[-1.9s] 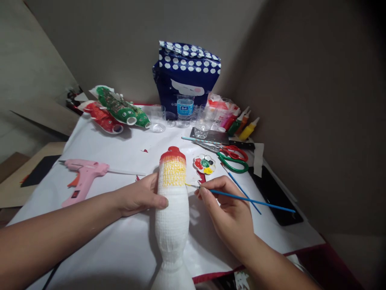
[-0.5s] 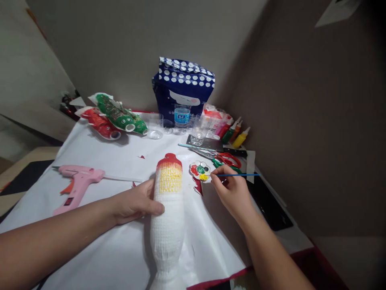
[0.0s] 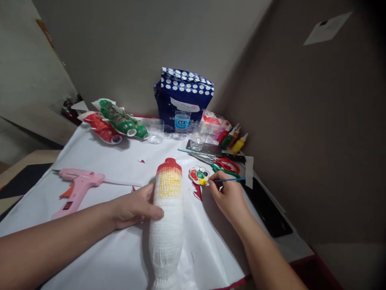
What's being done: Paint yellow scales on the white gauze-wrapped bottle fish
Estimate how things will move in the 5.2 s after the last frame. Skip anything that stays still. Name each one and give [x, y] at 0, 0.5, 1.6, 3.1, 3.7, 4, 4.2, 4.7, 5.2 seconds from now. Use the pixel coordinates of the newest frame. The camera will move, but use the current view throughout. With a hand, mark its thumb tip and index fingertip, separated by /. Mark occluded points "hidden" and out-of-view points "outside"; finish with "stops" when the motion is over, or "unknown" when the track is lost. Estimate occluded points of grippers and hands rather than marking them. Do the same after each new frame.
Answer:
long blue paintbrush: [225, 180] [235, 197] [232, 201] [229, 202] [230, 202] [230, 202] [231, 202] [233, 201] [202, 208]
right hand: [209, 181]/[210, 184] [204, 189]/[205, 195] [199, 196]/[200, 200] [196, 195]/[196, 198] [197, 195]/[198, 198] [198, 197]/[198, 200] [197, 197]/[198, 201] [200, 193]/[202, 197] [191, 213]/[194, 215]

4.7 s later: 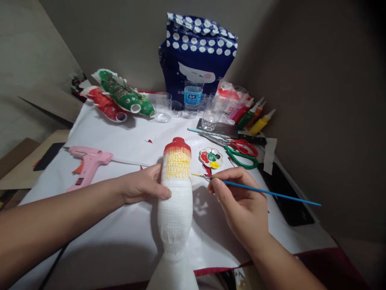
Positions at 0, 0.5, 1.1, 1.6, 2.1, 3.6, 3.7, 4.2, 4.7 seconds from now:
white gauze-wrapped bottle fish: [176, 209] [173, 210] [172, 212] [167, 216] [166, 215] [171, 214] [173, 214] [172, 215] [174, 210]
long blue paintbrush: [255, 189] [215, 195] [265, 170] [238, 166] [239, 166] [254, 228] [256, 215] [249, 206] [241, 207]
left hand: [172, 198]/[190, 174] [173, 201]/[194, 175] [158, 210]/[190, 180] [157, 211]/[186, 187] [157, 204]/[189, 186] [172, 200]/[191, 185] [175, 196]/[189, 185] [176, 195]/[189, 180] [179, 190]/[189, 179]
right hand: [213, 177]/[214, 182] [202, 200]/[205, 201] [229, 162]/[230, 165] [221, 165]/[221, 168] [221, 167]/[220, 169] [193, 203]/[189, 200] [196, 198]/[193, 199] [194, 184]/[189, 188] [196, 187]/[192, 188]

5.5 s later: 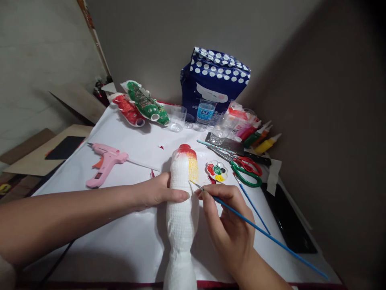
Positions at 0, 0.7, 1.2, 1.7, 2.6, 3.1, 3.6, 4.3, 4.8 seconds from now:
long blue paintbrush: [250, 223] [250, 223] [253, 224] [252, 222] [282, 193] [255, 184] [249, 184] [260, 223] [251, 211]
right hand: [206, 198]/[204, 195] [204, 197]/[202, 195] [207, 195]/[204, 193] [206, 198]/[202, 195] [236, 176]/[237, 179] [229, 178]/[229, 182] [227, 180]/[226, 183] [210, 198]/[208, 196] [209, 190]/[207, 192]

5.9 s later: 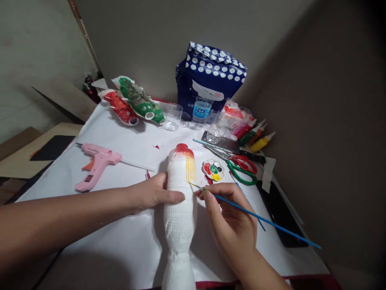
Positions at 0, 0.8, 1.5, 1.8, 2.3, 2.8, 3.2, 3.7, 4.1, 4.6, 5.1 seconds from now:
long blue paintbrush: [250, 213] [251, 214] [262, 184] [249, 180] [240, 179] [258, 216] [247, 217] stops
right hand: [207, 192]/[204, 195] [207, 193]/[204, 195] [229, 175]/[230, 179] [224, 178]/[224, 182] [223, 180]/[221, 181] [214, 192]/[212, 189] [206, 196]/[202, 193] [203, 194]/[200, 194] stops

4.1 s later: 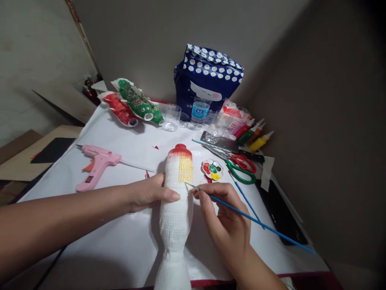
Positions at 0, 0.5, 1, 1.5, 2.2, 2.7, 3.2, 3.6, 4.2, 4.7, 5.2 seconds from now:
long blue paintbrush: [244, 215] [243, 214] [244, 215] [244, 214] [278, 185] [242, 175] [268, 189] [251, 218] [246, 214] stops
right hand: [202, 194]/[199, 193] [201, 193]/[198, 193] [201, 195]/[197, 195] [203, 195]/[200, 194] [237, 169]/[238, 173] [222, 176]/[222, 178] [230, 173]/[230, 175] [208, 196]/[207, 195] [205, 195]/[203, 194] stops

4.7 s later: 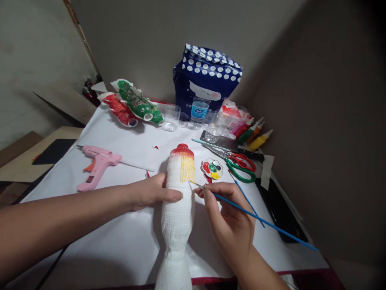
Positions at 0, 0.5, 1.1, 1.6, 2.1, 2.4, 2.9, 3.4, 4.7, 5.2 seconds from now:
long blue paintbrush: [249, 213] [248, 212] [246, 214] [262, 212] [248, 178] [242, 178] [266, 199] [244, 213] stops
right hand: [206, 192]/[204, 192] [205, 193]/[203, 193] [204, 196]/[201, 194] [219, 189]/[218, 188] [225, 175]/[225, 179] [221, 176]/[221, 179] [223, 181]/[220, 184] [206, 194]/[204, 195] stops

